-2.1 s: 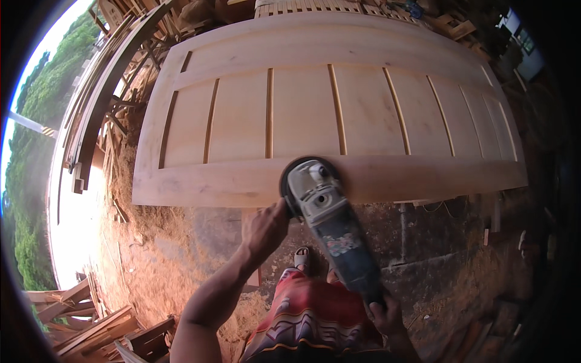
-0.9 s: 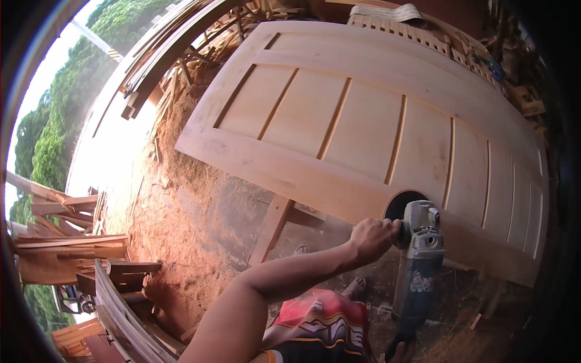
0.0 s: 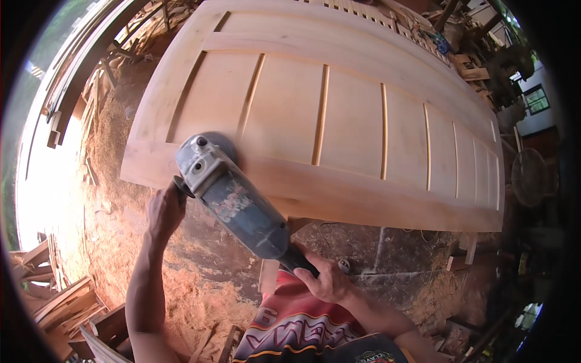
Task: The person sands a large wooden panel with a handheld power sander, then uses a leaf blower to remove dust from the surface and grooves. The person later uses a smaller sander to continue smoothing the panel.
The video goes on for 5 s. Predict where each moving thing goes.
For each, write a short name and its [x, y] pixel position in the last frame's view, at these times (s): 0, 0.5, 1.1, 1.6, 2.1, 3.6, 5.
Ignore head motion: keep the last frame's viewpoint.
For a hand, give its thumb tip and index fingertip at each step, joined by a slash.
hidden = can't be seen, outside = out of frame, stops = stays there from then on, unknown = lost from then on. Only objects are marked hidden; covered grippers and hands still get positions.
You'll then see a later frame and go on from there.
large grey and teal disc sander: [232, 200] [386, 229] [470, 238] [404, 234] [411, 247] [282, 189] [458, 259]
left hand: [184, 189]/[181, 188] [356, 216]/[352, 210] [461, 217]/[460, 214] [386, 216]/[381, 211] [400, 234]/[397, 231] [228, 201]/[226, 202] [474, 243]/[476, 239]
right hand: [297, 271]/[298, 241] [420, 288]/[418, 270] [467, 286]/[461, 278] [430, 292]/[430, 276] [435, 299]/[436, 282] [357, 251]/[348, 231] [445, 312]/[442, 305]

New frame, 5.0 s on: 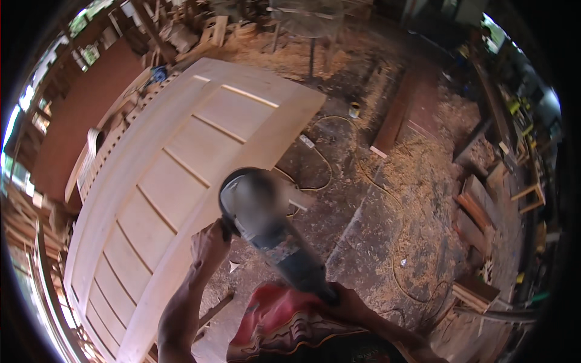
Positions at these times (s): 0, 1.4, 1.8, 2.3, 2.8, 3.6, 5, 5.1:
large grey and teal disc sander: [272, 238] [366, 144] [355, 136] [347, 133] [351, 149] [345, 137] stops
left hand: [228, 233]/[225, 228] [302, 92]/[289, 87] [296, 104]/[290, 97] [291, 95]/[280, 96] [285, 101]/[275, 103] [313, 91]/[301, 92] [231, 45]/[227, 46] [231, 44]/[227, 43]
right hand: [316, 309]/[327, 288] [371, 151]/[372, 153] [363, 147]/[363, 148] [360, 146]/[358, 147] [366, 170]/[369, 173] [364, 113]/[366, 114] [227, 28]/[222, 34] [224, 34]/[220, 38]

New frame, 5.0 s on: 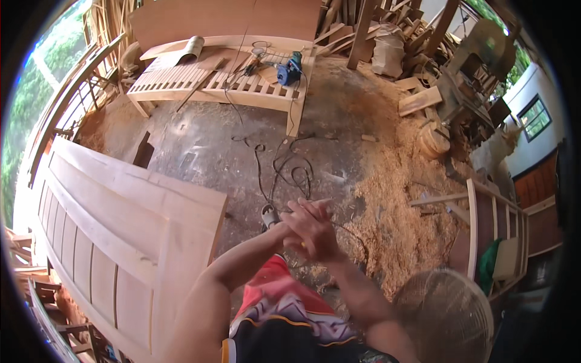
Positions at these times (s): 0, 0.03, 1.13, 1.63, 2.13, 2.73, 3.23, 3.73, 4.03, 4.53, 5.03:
blue handheld blower with black nozzle: [288, 73] [288, 73] [288, 73] [284, 77] [282, 80] [296, 84] [261, 75] [227, 112] [257, 130] [263, 158] [333, 238]
left hand: [315, 215]/[316, 202] [318, 213]/[322, 199] [275, 192]/[283, 202] [327, 152]/[330, 162] [324, 148]/[325, 156] [330, 165]/[330, 169] [334, 175]/[333, 176] [296, 165]/[297, 173] [282, 180]/[275, 183] [305, 170]/[295, 179] [322, 237]/[317, 238]
right hand: [315, 219]/[309, 200] [313, 206]/[311, 191] [300, 73]/[303, 75] [290, 79]/[291, 80] [281, 76]/[276, 77] [293, 76]/[290, 80] [257, 53]/[254, 57] [228, 84]/[220, 89] [258, 112]/[245, 116] [277, 137]/[267, 138] [337, 205]/[325, 220]

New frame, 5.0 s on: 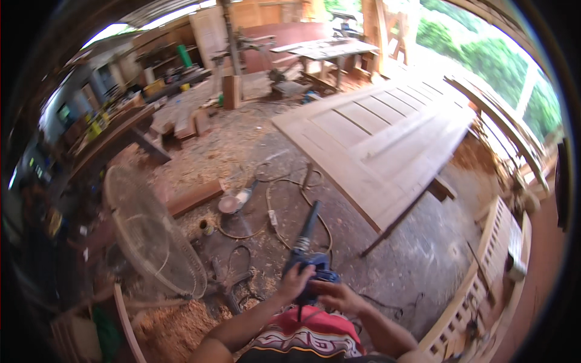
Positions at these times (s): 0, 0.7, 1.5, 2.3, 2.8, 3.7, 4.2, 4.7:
blue handheld blower with black nozzle: [304, 270] [278, 267] [336, 146] [374, 175] [385, 167] [444, 147] [454, 139] [452, 119]
left hand: [311, 266]/[312, 267] [288, 297]/[277, 289] [355, 172]/[340, 169] [395, 198]/[376, 199] [402, 182]/[388, 188] [456, 162]/[448, 165] [463, 147]/[455, 152] [462, 128]/[454, 131]
right hand: [322, 293]/[319, 280] [350, 221]/[347, 233] [363, 176]/[361, 169] [396, 180]/[394, 177] [377, 173]/[369, 164] [428, 151]/[426, 148] [433, 139]/[430, 135] [446, 135]/[442, 132]

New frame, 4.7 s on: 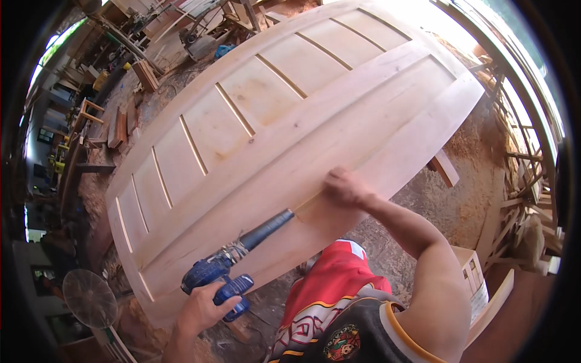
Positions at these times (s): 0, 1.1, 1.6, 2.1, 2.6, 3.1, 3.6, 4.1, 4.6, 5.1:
blue handheld blower with black nozzle: [212, 270] [350, 120] [387, 74] [407, 66] [399, 77] [384, 101] [343, 140] [310, 93] [312, 49] [318, 33]
left hand: [239, 297]/[225, 288] [386, 149]/[362, 149] [417, 93]/[399, 95] [434, 81]/[418, 84] [428, 102]/[409, 99] [414, 134]/[394, 123] [389, 184]/[360, 168] [348, 113]/[323, 114] [344, 58]/[325, 63] [345, 39]/[330, 46]
right hand: [326, 191]/[319, 181] [405, 113]/[404, 97] [415, 69]/[420, 64] [416, 65]/[419, 59] [433, 99]/[433, 95] [430, 119]/[429, 101] [416, 126]/[412, 108] [384, 64]/[385, 53] [358, 61]/[354, 48] [346, 43]/[344, 33]

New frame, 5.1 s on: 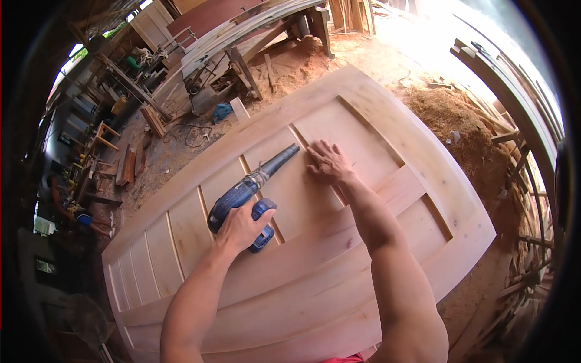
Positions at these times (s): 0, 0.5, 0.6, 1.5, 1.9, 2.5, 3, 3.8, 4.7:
blue handheld blower with black nozzle: [236, 200] [248, 169] [248, 165] [232, 236] [199, 263] [149, 320] [129, 321] [132, 265] [124, 311]
left hand: [274, 209]/[257, 213] [293, 170]/[276, 174] [296, 168]/[279, 170] [257, 280]/[244, 260] [231, 299]/[218, 284] [174, 340]/[167, 330] [149, 330]/[144, 323] [152, 270]/[150, 268] [139, 336]/[133, 327]
right hand: [312, 163]/[317, 142] [337, 138]/[352, 122] [336, 139]/[351, 121] [372, 179]/[374, 171] [347, 195]/[351, 194] [233, 271]/[231, 249] [230, 265]/[231, 244] [184, 230]/[183, 212] [192, 271]/[194, 257]

